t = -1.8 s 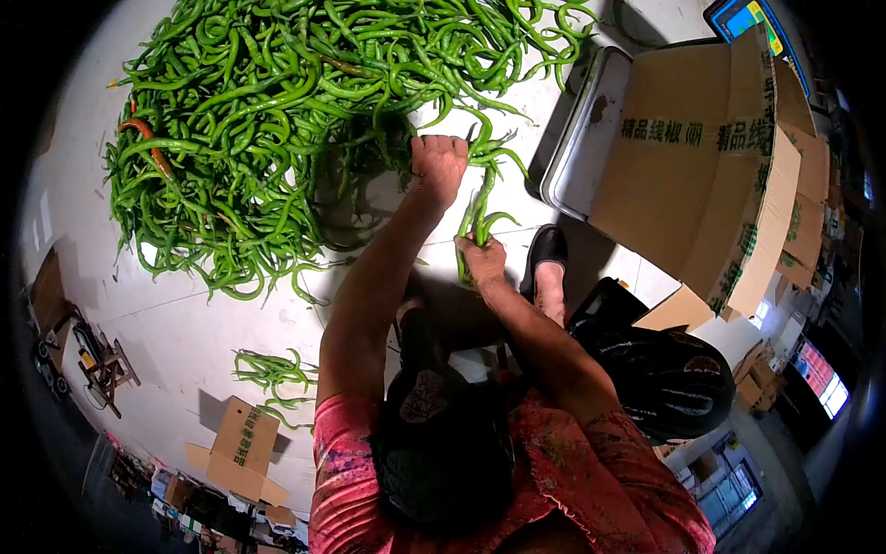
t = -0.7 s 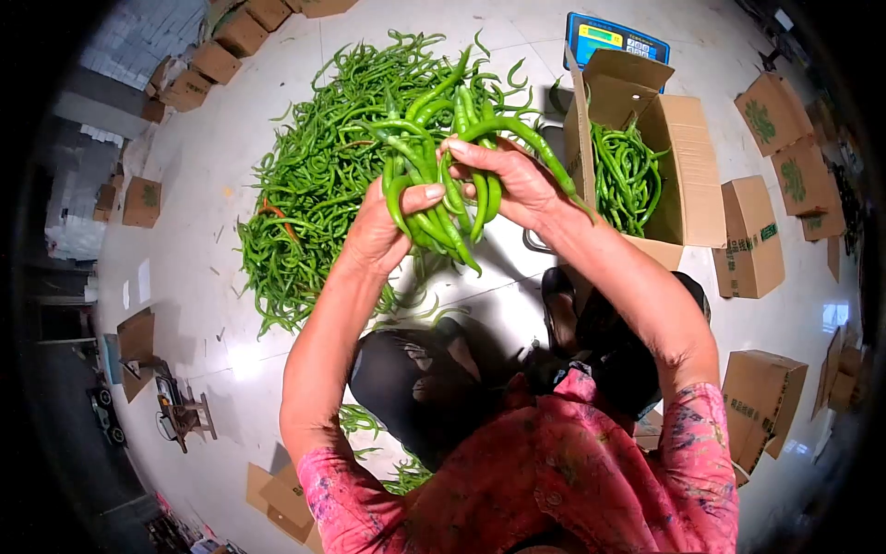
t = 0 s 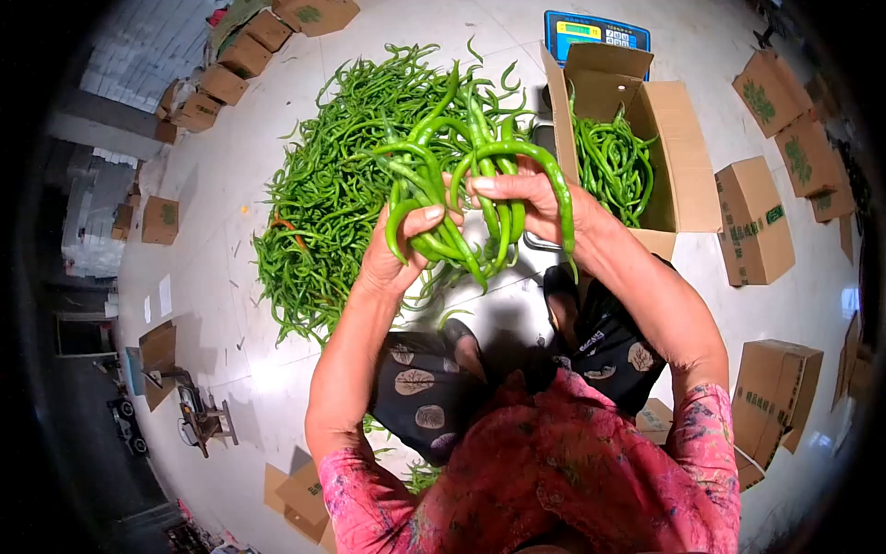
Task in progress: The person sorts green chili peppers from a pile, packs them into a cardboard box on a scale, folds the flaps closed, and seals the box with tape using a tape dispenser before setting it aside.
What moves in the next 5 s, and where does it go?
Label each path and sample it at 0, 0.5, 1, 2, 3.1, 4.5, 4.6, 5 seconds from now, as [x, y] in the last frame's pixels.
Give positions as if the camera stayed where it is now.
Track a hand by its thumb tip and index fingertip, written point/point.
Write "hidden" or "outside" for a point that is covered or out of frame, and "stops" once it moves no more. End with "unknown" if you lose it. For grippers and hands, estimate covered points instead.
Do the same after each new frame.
bunch of green chilies: [419, 198] [397, 177] [361, 199] [401, 191] [631, 128] hidden hidden hidden
bunch of green chilies: [500, 180] [492, 206] [527, 159] [531, 168] [686, 152] [672, 150] [678, 150] [671, 143]
single green chili: hidden hidden hidden hidden hidden [656, 159] [649, 163] [606, 144]
left hand: [439, 209]/[445, 185] [412, 175]/[415, 170] [357, 200]/[361, 174] [417, 202]/[424, 167] [649, 138]/[646, 102] [658, 167]/[652, 155] [647, 152]/[645, 146] [601, 141]/[603, 139]
right hand: [481, 183]/[467, 169] [473, 201]/[453, 185] [517, 132]/[506, 130] [515, 134]/[509, 138] [683, 127]/[681, 124] [674, 126]/[663, 114] [677, 128]/[664, 115] [660, 135]/[655, 119]

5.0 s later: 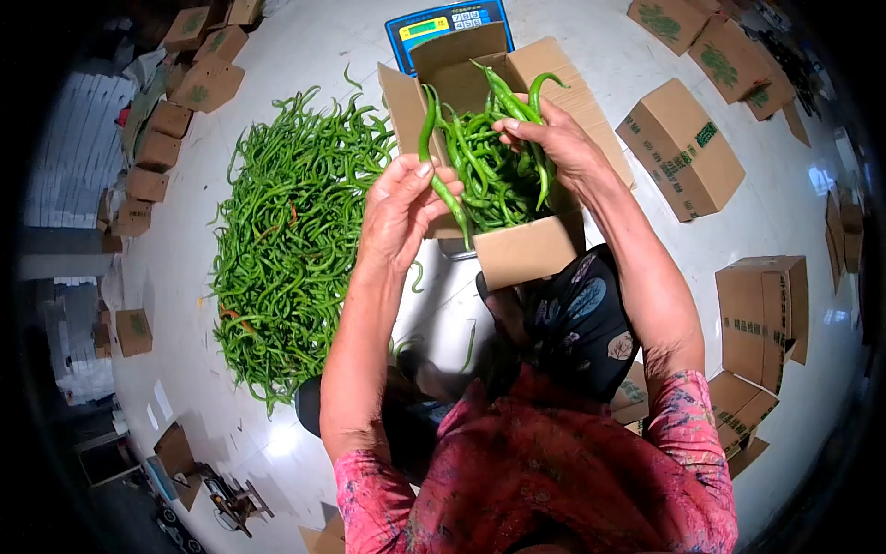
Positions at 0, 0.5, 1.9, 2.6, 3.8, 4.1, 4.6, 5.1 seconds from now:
open cardboard box: [498, 159] [498, 159] [498, 159] [473, 151] [484, 161] stops
bunch of green chilies: hidden hidden [487, 132] [470, 123] hidden hidden hidden hidden
left hand: [426, 167]/[431, 162] [418, 268]/[422, 283] [488, 131]/[464, 106] [396, 190]/[394, 182] [387, 181]/[395, 179] [332, 267]/[336, 264] [347, 402]/[345, 397] [316, 381]/[299, 381]
right hand: [504, 122]/[506, 99] [496, 160]/[500, 142] [495, 152]/[486, 114] [548, 134]/[540, 115] [515, 149]/[504, 113] [482, 181]/[481, 143] [390, 202]/[365, 191] [447, 311]/[436, 297]

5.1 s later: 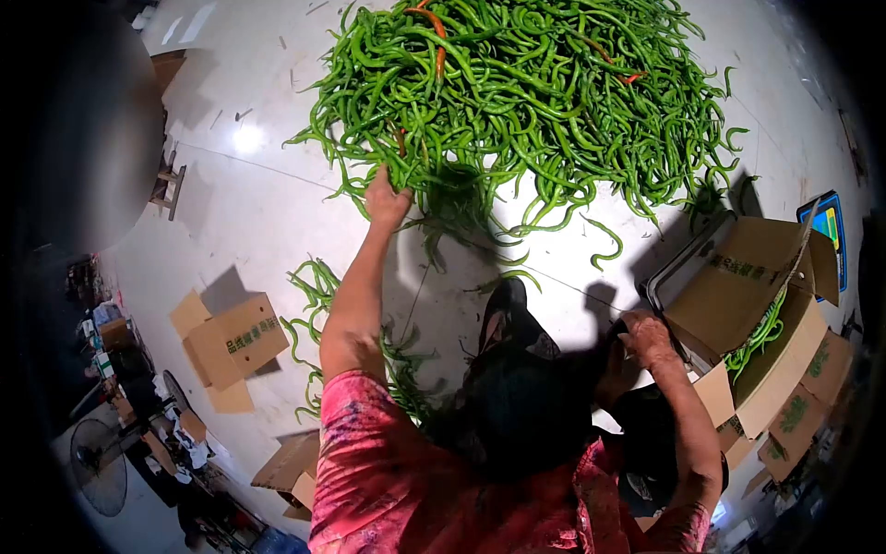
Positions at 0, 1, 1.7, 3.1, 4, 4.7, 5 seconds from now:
small bunch of curved green chilies: hidden hidden hidden [591, 289] [719, 325] [837, 412] hidden
bunch of curly green chilies: hidden hidden hidden [508, 171] [619, 216] [743, 313] [758, 361]
left hand: [406, 192]/[385, 167] [425, 238]/[420, 210] [389, 260]/[396, 241] [487, 209]/[518, 202] [649, 194]/[649, 166] [782, 305]/[781, 239] [788, 364]/[793, 299]
right hand: [622, 339]/[624, 315] [568, 327]/[569, 313] [553, 336]/[546, 325] [572, 292]/[571, 285] [701, 333]/[688, 308] [833, 416]/[837, 379] [807, 367]/[819, 341]

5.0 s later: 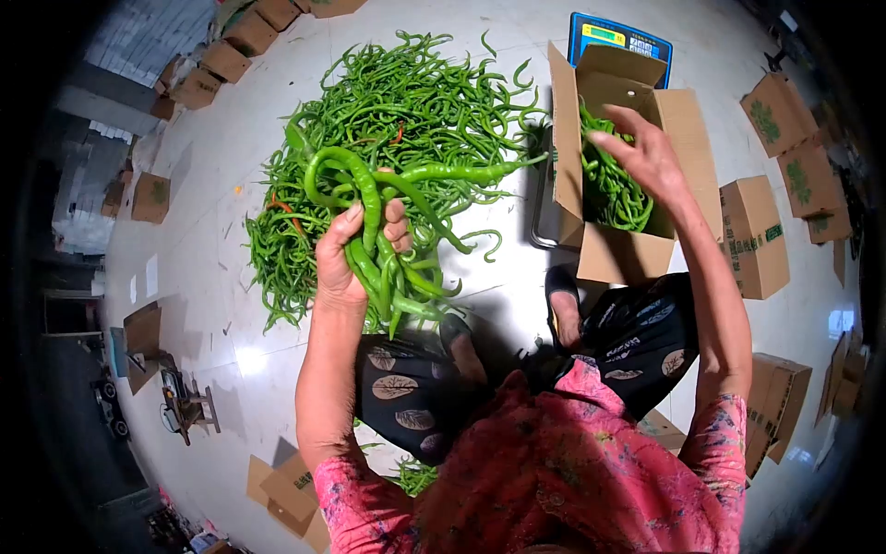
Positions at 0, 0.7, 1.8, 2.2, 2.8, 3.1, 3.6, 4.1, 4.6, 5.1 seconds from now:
bunch of curly green chilies: [371, 222] [441, 224] [448, 249] [428, 224] [440, 214] [450, 214] [484, 194] [523, 176] [635, 128] [645, 140]
small bunch of long green chilies: hidden [490, 184] [593, 117] [590, 138] hidden hidden hidden hidden hidden hidden
left hand: [353, 208]/[387, 172] [438, 215]/[451, 184] [448, 254]/[464, 214] [423, 211]/[427, 175] [410, 186]/[440, 166] [416, 199]/[426, 161] [466, 209]/[451, 175] [410, 199]/[421, 195] [372, 196]/[386, 195] [388, 283]/[387, 282]
right hand: [593, 138]/[609, 109] [500, 199]/[507, 187] [595, 85]/[578, 90] [586, 103]/[567, 116] [466, 258]/[469, 206] [463, 233]/[457, 221] [483, 200]/[470, 183] [527, 184]/[500, 182] [644, 133]/[609, 122] [642, 166]/[616, 139]

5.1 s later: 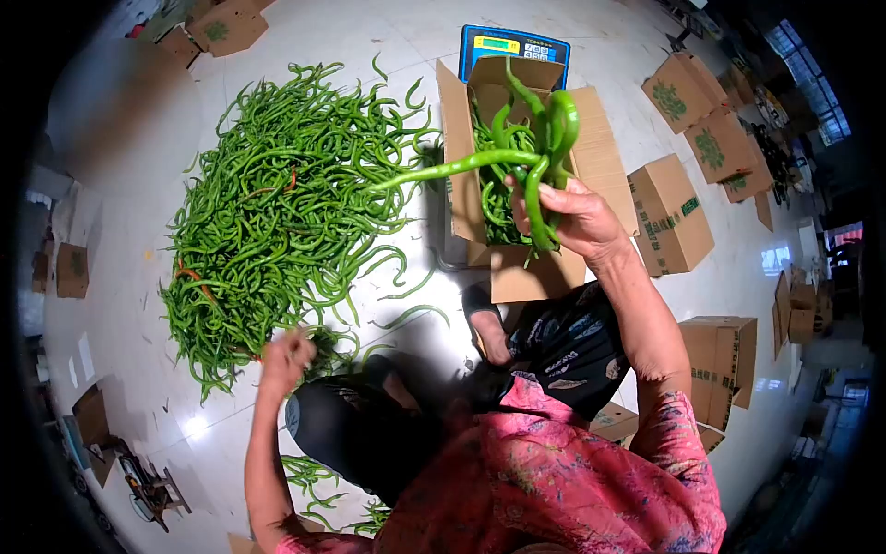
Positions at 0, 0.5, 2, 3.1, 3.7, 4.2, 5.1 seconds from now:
bunch of curly green chilies: [545, 159] [579, 126] hidden hidden hidden hidden hidden
bunch of green chilies: hidden hidden hidden [415, 310] [394, 275] [409, 304] [406, 281]
left hand: [304, 343]/[304, 342] [507, 153]/[499, 135] [299, 395]/[295, 390] [305, 373]/[293, 377] [309, 356]/[305, 346] [350, 265]/[350, 253] [402, 301]/[394, 286]
right hand: [544, 189]/[512, 163] [592, 136]/[553, 130] [405, 264]/[397, 256] [425, 320]/[427, 309] [397, 278]/[400, 277] [426, 302]/[415, 286] [400, 279]/[401, 286]

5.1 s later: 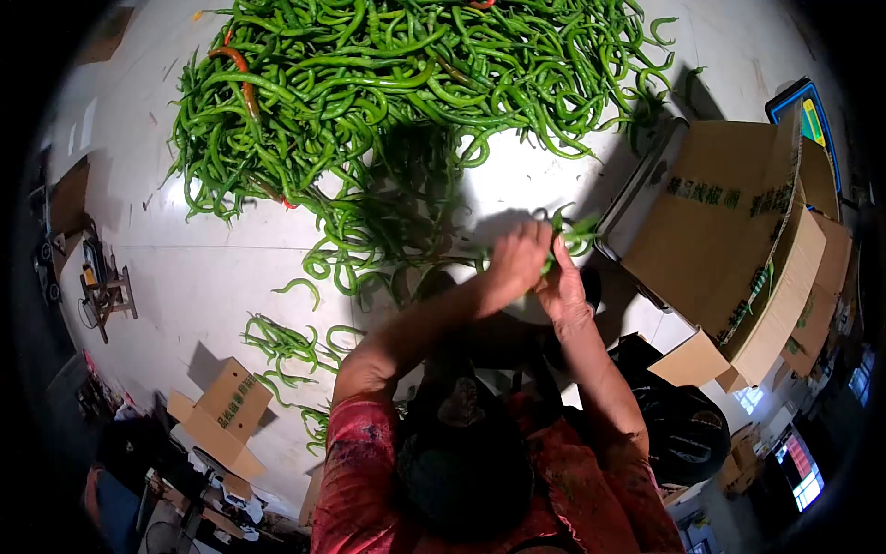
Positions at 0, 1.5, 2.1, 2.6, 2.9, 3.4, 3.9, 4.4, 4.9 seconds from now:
bunch of green chilies: [558, 238] [554, 260] [606, 268] [746, 360] [786, 395] [802, 433] [834, 423] [759, 282] hidden
single hooked green chili: hidden hidden hidden hidden [790, 429] [806, 454] hidden hidden hidden
left hand: [533, 255]/[536, 229] [508, 185]/[496, 163] [559, 297]/[599, 272] [665, 429]/[727, 444] [717, 528]/[760, 450] [771, 482]/[792, 455] [829, 443]/[839, 393] [750, 374]/[742, 345] [375, 271]/[377, 255]
right hand: [559, 238]/[545, 236] [552, 250]/[547, 238] [603, 285]/[602, 244] [727, 409]/[750, 340] [763, 446]/[797, 375] [776, 489]/[813, 432] [833, 438]/[850, 400] [759, 316]/[781, 299] [726, 347]/[727, 325]

